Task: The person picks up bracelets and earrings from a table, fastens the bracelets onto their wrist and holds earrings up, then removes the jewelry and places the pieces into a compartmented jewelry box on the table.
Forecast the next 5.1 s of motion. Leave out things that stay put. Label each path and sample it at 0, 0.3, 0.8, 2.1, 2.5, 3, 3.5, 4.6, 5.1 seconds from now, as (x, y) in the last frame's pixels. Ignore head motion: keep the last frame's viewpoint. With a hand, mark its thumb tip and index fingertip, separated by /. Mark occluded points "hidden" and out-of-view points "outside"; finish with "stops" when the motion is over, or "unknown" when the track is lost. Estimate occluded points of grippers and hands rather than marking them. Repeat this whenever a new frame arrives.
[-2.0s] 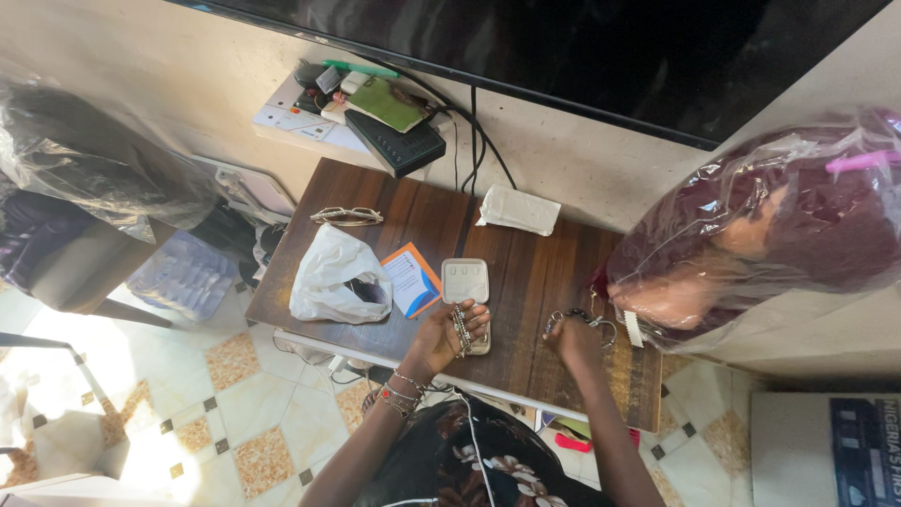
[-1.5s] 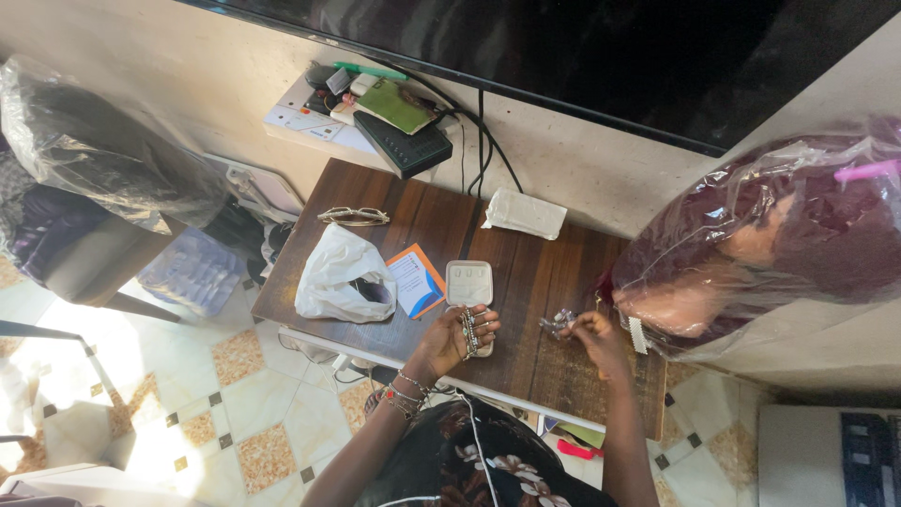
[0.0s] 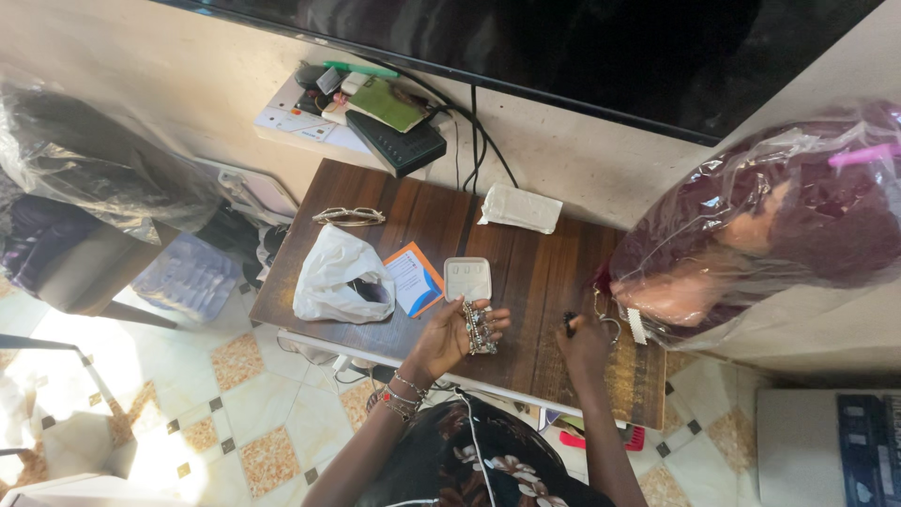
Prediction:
bunch of beaded bracelets: (477, 330) (477, 332) (480, 333) (470, 321) (462, 323) (461, 323) (457, 327) (366, 339) (333, 318)
black beaded bracelet: (569, 324) (500, 312) (499, 313) hidden hidden hidden hidden hidden hidden
silver bangle: (610, 331) (610, 331) (610, 331) (479, 309) hidden hidden hidden hidden hidden
white-framed sunglasses: (349, 215) (349, 215) (349, 215) (349, 215) (349, 215) (349, 215) (349, 215) (341, 219) (367, 238)
left hand: (458, 295)/(487, 304) (458, 295)/(487, 305) (467, 298)/(491, 302) (456, 300)/(476, 288) (446, 299)/(471, 292) (440, 294)/(472, 293) (432, 291)/(470, 293) (342, 319)/(370, 307) (324, 290)/(339, 292)
right hand: (561, 330)/(575, 320) (502, 321)/(501, 310) (505, 323)/(508, 308) (489, 334)/(493, 321) (597, 311)/(606, 310) (575, 300)/(578, 300) (478, 316)/(473, 309) (371, 229)/(359, 202) (390, 275)/(405, 262)

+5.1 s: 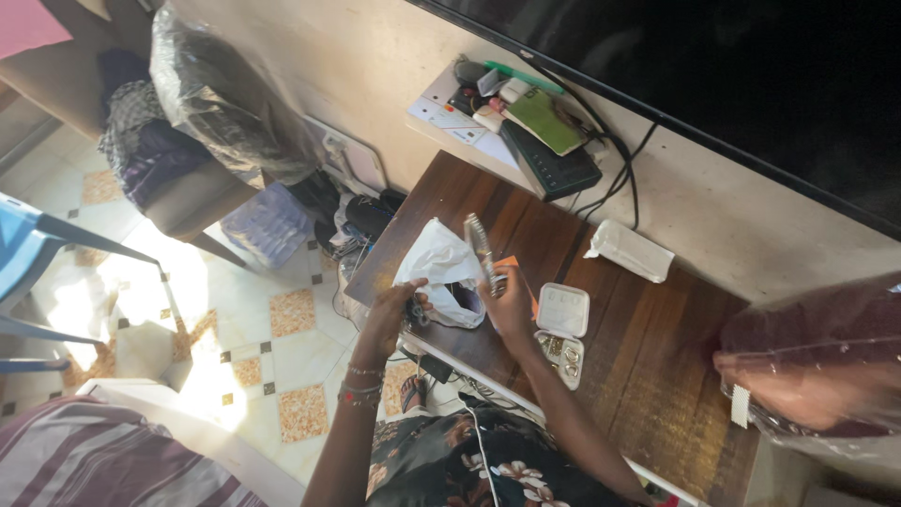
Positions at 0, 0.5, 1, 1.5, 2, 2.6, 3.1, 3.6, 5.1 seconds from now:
white-framed sunglasses: (479, 246) (406, 264) (423, 273) (399, 256) (401, 265) (368, 295) (203, 350) (32, 411) outside
white plastic bag: (443, 272) (451, 270) (446, 262) (441, 286) (447, 292) (425, 308) (282, 351) (134, 392) outside
compartmented jewelry box: (559, 335) (559, 335) (559, 335) (556, 335) (557, 336) (506, 302) (298, 336) (61, 382) outside
left hand: (416, 282)/(426, 285) (421, 270)/(429, 282) (438, 274)/(445, 293) (422, 277)/(430, 279) (424, 283)/(430, 282) (402, 302)/(408, 295) (269, 340)/(284, 335) (128, 387)/(148, 376) outside
right hand: (479, 282)/(495, 272) (467, 301)/(489, 278) (451, 301)/(457, 292) (550, 321)/(567, 303) (570, 339)/(568, 330) (523, 287)/(518, 281) (379, 297)/(366, 292) (235, 319)/(225, 311) outside

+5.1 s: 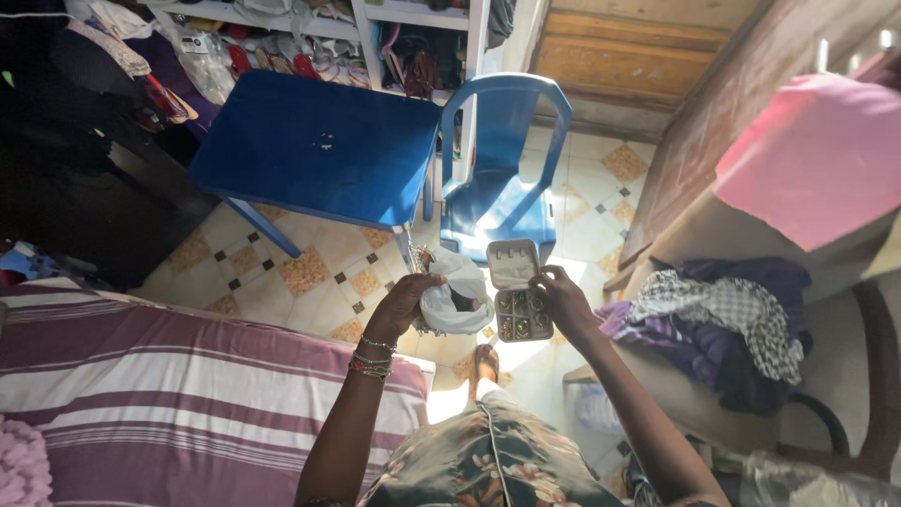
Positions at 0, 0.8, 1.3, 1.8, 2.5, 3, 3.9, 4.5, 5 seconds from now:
white-framed sunglasses: (421, 261) (387, 178) (345, 156) (314, 170) (328, 159) (375, 166) (394, 183) (395, 207) (391, 204)
white plastic bag: (455, 292) (416, 160) (360, 140) (332, 148) (340, 135) (382, 142) (413, 153) (422, 157) (377, 89)
compartmented jewelry box: (518, 290) (480, 180) (413, 159) (477, 175) stops
blue plastic table: (321, 148) (321, 148) (321, 148) (321, 148) (341, 162) (398, 176) (406, 166) stops
left hand: (440, 276)/(446, 279) (406, 192)/(416, 194) (364, 169)/(368, 178) (335, 180)/(338, 188) (347, 173)/(352, 179) (390, 182)/(395, 191) (409, 188)/(411, 203) (402, 204)/(409, 207) (398, 204)/(404, 205)
right hand: (533, 294)/(533, 284) (498, 196)/(495, 188) (434, 179)/(431, 175) (417, 172)/(429, 171) (449, 192)/(449, 205) (507, 210)/(504, 218) (460, 198)/(467, 192) (448, 202)/(453, 194) (420, 122)/(416, 109)

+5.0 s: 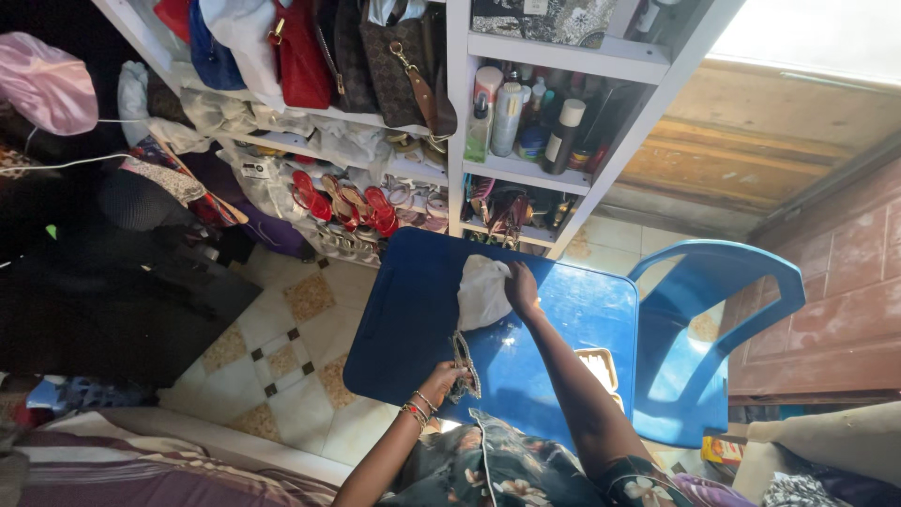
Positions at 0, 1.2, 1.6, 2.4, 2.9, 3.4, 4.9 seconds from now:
bunch of beaded bracelets: (459, 386) (446, 374) (442, 372) (464, 358) (487, 356) (483, 363) (470, 369)
white-framed sunglasses: (466, 363) (450, 307) (438, 288) stops
white plastic bag: (484, 292) (485, 270) stops
left hand: (474, 363)/(480, 362) (451, 346)/(458, 349) (443, 347)/(453, 350) (449, 320)/(478, 337) (474, 320)/(504, 333) (474, 326)/(498, 342) (449, 329)/(482, 346)
right hand: (506, 271)/(501, 256) (438, 319)/(446, 319) (431, 309)/(432, 298) (471, 308)/(471, 305) (497, 350)/(494, 345) (514, 352)/(505, 348) (524, 334)/(523, 322)

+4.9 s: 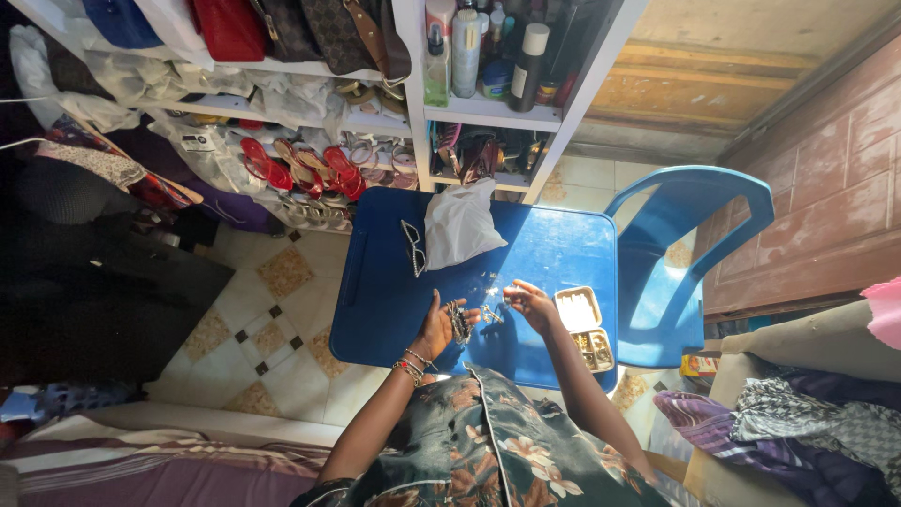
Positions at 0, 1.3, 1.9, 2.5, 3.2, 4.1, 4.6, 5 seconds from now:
bunch of beaded bracelets: (458, 323) (471, 301) (453, 317) (428, 304) (449, 302) stops
black beaded bracelet: hidden hidden (518, 322) (459, 310) (512, 318) (464, 326) (463, 315) (491, 297)
silver bangle: (494, 310) (514, 287) stops
left hand: (432, 286)/(467, 299) (479, 288)/(486, 278) (456, 297)/(460, 293) (436, 285)/(445, 288) (461, 273)/(461, 287) (465, 285)/(476, 293) (457, 278)/(469, 284) (489, 296)/(491, 303)
right hand: (507, 282)/(505, 270) (475, 303)/(480, 303) (517, 299)/(507, 296) (454, 303)/(448, 291) (509, 301)/(505, 295) (448, 339)/(453, 326) (472, 313)/(463, 305) (504, 271)/(494, 272)

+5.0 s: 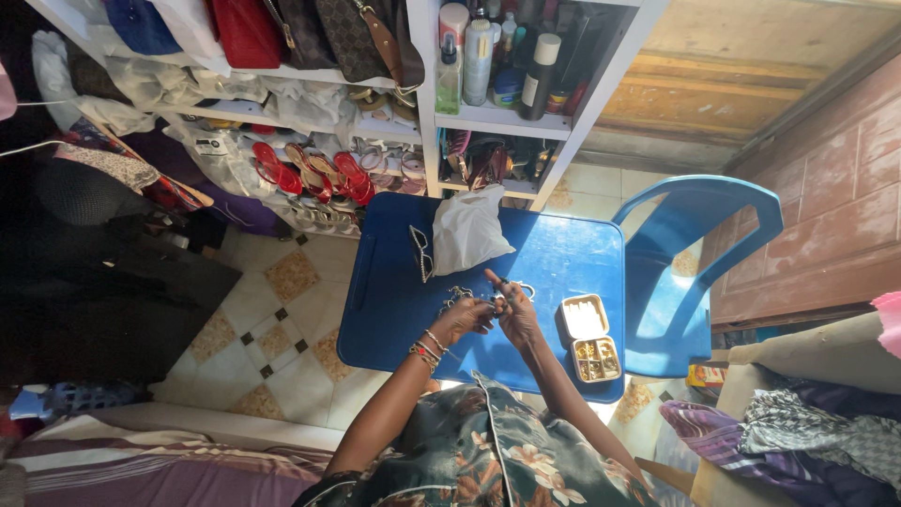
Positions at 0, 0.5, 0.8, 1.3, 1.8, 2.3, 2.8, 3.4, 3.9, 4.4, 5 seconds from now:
black beaded bracelet: (498, 303) (568, 327) (557, 338) (549, 354) (546, 357) (545, 356) (557, 353) (567, 350) (536, 340) (536, 318) (540, 316)
silver bangle: (525, 292) (525, 292) (517, 296) (494, 295) (498, 292) (498, 291) (499, 293) (500, 301) (518, 293) (527, 303) (534, 309)
left hand: (496, 302)/(498, 309) (513, 338)/(517, 352) (461, 302)/(470, 304) (487, 306)/(486, 299) (493, 306)/(495, 294) (500, 304)/(499, 282) (489, 283)/(495, 272) (496, 299)/(502, 304) (524, 303)/(524, 287) (529, 314)/(526, 289) (527, 319)/(533, 296)
right hand: (512, 278)/(501, 279) (608, 247)/(563, 218) (512, 283)/(517, 274) (500, 293)/(493, 290) (517, 284)/(500, 279) (509, 282)/(506, 274) (515, 285)/(503, 279) (508, 298)/(494, 289) (485, 294)/(484, 281) (484, 278)/(480, 260) (484, 271)/(481, 263)

